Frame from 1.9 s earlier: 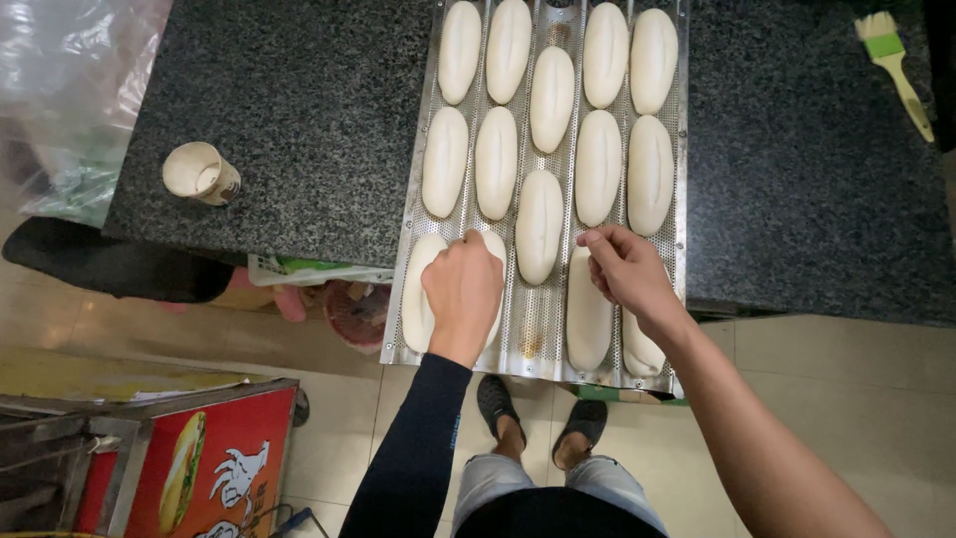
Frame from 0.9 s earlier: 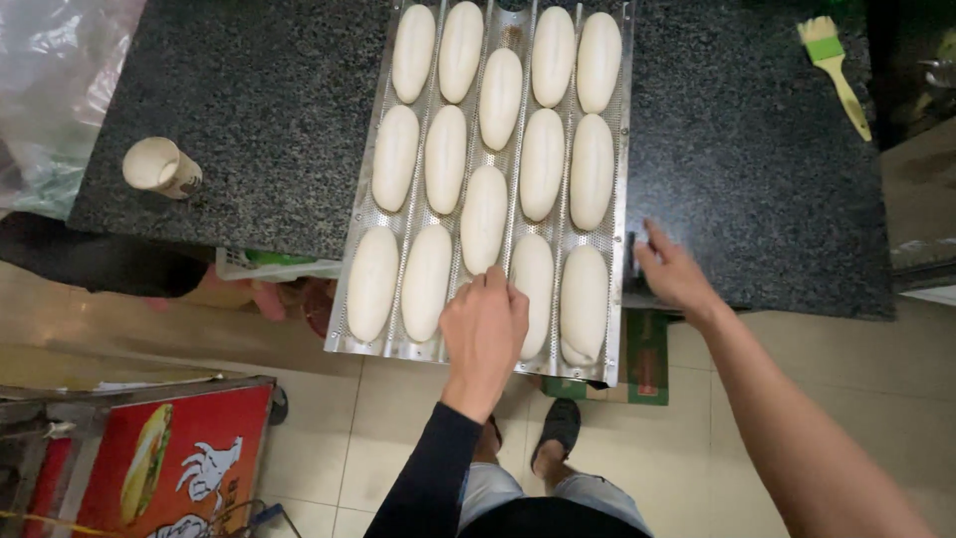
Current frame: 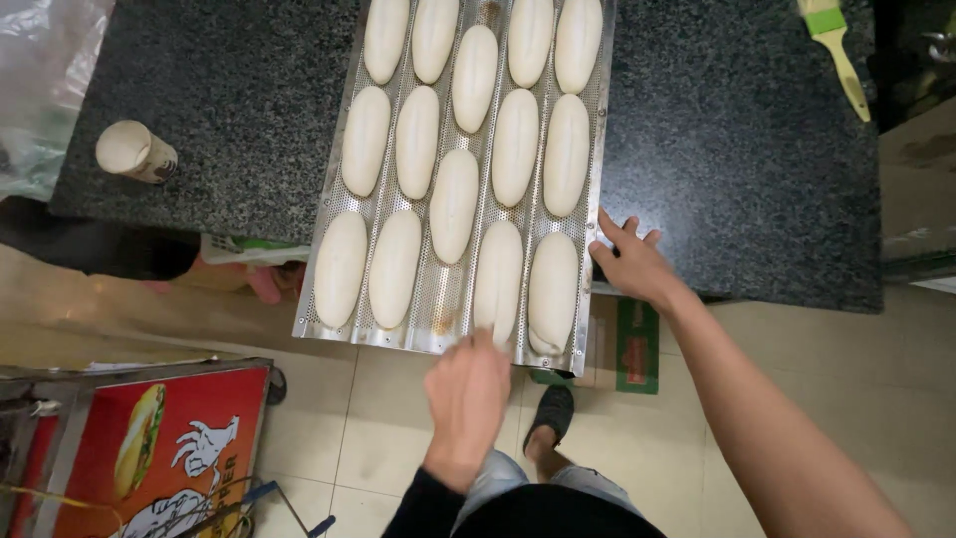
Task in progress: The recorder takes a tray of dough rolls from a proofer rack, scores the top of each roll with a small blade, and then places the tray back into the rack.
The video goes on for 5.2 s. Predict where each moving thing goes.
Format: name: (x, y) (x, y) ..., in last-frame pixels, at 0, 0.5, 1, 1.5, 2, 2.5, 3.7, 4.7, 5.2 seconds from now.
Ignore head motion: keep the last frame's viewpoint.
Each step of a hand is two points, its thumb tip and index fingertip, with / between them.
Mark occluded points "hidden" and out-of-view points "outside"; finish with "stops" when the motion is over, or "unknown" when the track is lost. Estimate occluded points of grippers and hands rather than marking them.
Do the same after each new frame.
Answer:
perforated metal tray of dough rolls: (463, 154) (463, 154) (463, 154) (463, 154) (463, 154) (463, 154) (463, 154) (475, 246) (435, 305)
small razor blade: (491, 330) (550, 270) (548, 310) (546, 350) (346, 360) (190, 248) (152, 234) stops
left hand: (494, 349)/(485, 347) (541, 280)/(532, 284) (561, 252)/(549, 250) (539, 361)/(529, 363) (362, 352)/(356, 358) (201, 252)/(213, 254) (304, 247)/(321, 250) (299, 288)/(333, 297) (252, 325)/(292, 327)
right hand: (592, 245)/(599, 206) (586, 244)/(596, 205) (588, 244)/(599, 207) (582, 236)/(593, 197) (528, 165)/(536, 136) (338, 143)/(335, 141) (424, 129)/(423, 126) (646, 350)/(612, 361) (654, 418)/(615, 401)

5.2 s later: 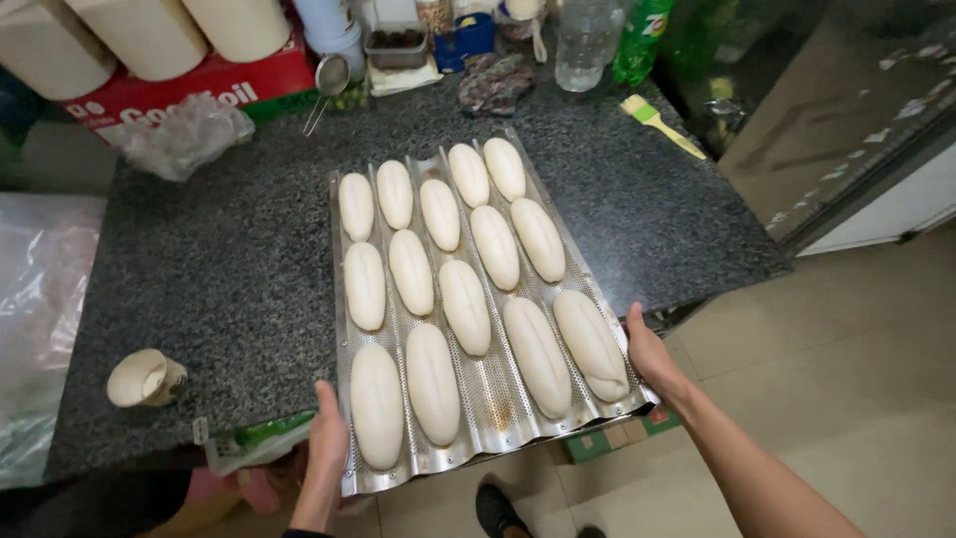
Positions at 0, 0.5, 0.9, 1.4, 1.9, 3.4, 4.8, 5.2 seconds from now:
perforated metal tray of dough rolls: (459, 284) (556, 309) (776, 374) outside outside outside hidden outside
left hand: (322, 384)/(346, 398) (378, 387)/(409, 411) (529, 367)/(534, 395) (866, 446)/(809, 467) outside outside outside outside
right hand: (635, 307)/(611, 331) (746, 347)/(702, 379) outside/(915, 503) outside unknown

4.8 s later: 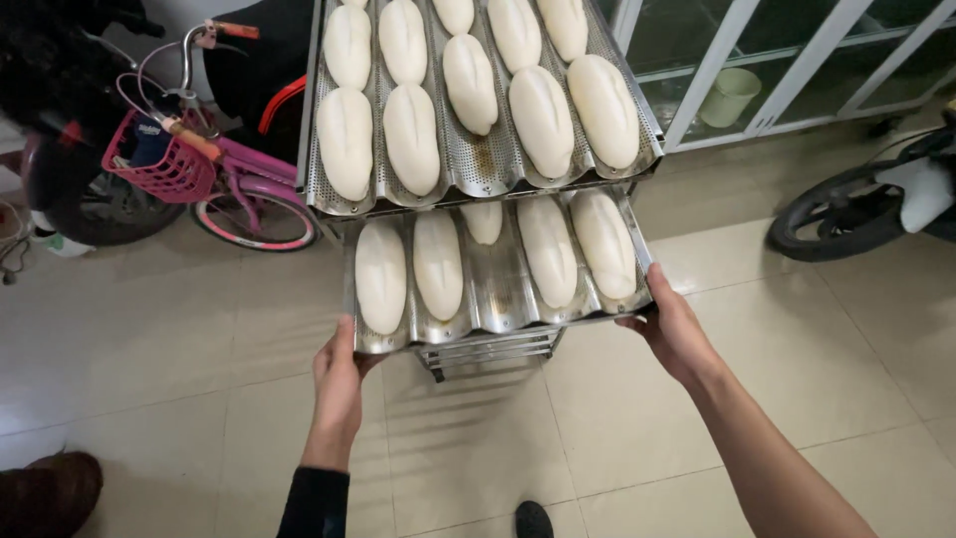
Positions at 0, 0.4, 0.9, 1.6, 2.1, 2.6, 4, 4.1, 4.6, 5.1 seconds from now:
perforated metal tray of dough rolls: (481, 217) (500, 245) (510, 189) (516, 40) hidden hidden hidden hidden hidden hidden
left hand: (345, 321)/(373, 321) (357, 301)/(383, 304) (366, 210)/(388, 214) (310, 162)/(339, 171) (156, 172)/(124, 164) outside outside outside outside outside
right hand: (653, 269)/(615, 278) (653, 242)/(618, 244) (663, 152)/(629, 157) (482, 148)/(465, 167) (132, 139)/(124, 198) outside outside outside outside outside

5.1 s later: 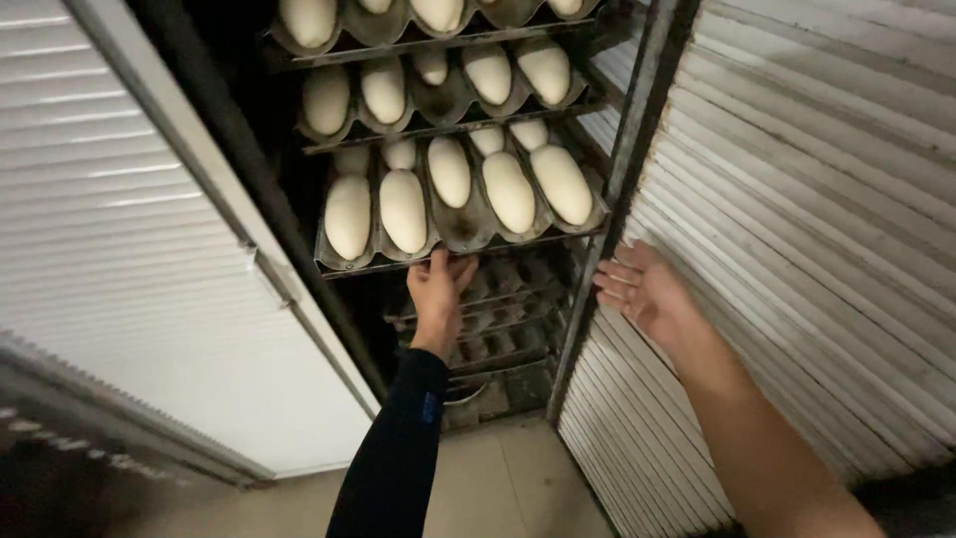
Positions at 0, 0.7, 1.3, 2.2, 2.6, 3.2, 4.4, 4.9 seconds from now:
perforated metal tray of dough rolls: (451, 176) (455, 245) (465, 269) (453, 414) outside outside hidden hidden
left hand: (441, 249)/(442, 248) (388, 434)/(406, 411) (288, 343)/(329, 363) (209, 519)/(288, 515) outside outside unknown
right hand: (636, 245)/(614, 254) (632, 278)/(598, 289) (657, 301)/(612, 328) (746, 460)/(643, 455) outside outside outside outside

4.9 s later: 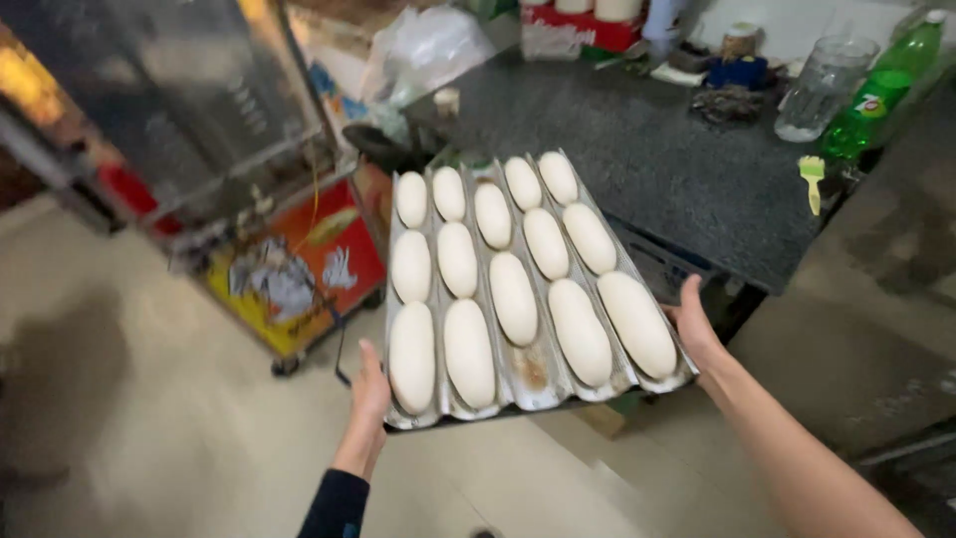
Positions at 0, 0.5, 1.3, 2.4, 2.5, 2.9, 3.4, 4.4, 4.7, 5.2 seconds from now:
small razor blade: hidden hidden (439, 197) (439, 197) (439, 197) (439, 197) (489, 133) (600, 71) (583, 64) (591, 40)
perforated metal tray of dough rolls: (509, 276) (543, 228) (565, 185) (590, 155) (622, 133) stops
left hand: (365, 344)/(391, 361) (405, 220)/(427, 251) (445, 154)/(458, 186) (482, 143)/(488, 169) (481, 147)/(486, 166) (480, 142)/(479, 149) (485, 134)/(486, 140) (594, 69)/(592, 75) (578, 65)/(576, 69) (589, 40)/(584, 45)
right hand: (694, 278)/(635, 312) (683, 254)/(634, 280) (659, 205)/(620, 227) (679, 192)/(665, 225) (697, 174)/(687, 206) (677, 99)/(665, 118) (644, 73)/(637, 91) (607, 69)/(605, 76) (617, 70)/(614, 78) (642, 53)/(638, 64)

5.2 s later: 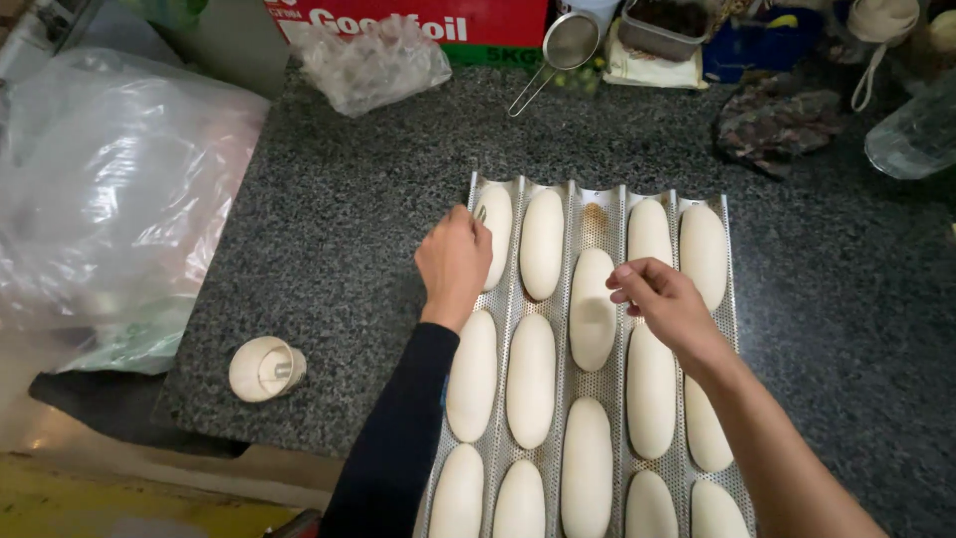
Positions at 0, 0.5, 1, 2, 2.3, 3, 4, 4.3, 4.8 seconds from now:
left hand: (476, 220)/(467, 227) (491, 200)/(482, 194) (487, 272)/(473, 271) (517, 191)/(510, 188) (516, 259)/(508, 262) (555, 262)/(545, 262) (583, 291)/(571, 296) (599, 214)/(590, 216) (598, 224)/(592, 229)
right hand: (620, 270)/(610, 280) (626, 273)/(613, 286) (630, 273)/(617, 283) (698, 278)/(699, 269) (696, 274)/(700, 268) (690, 284)/(693, 274) (675, 290)/(673, 278) (675, 289)/(676, 272) (672, 283)/(673, 266)

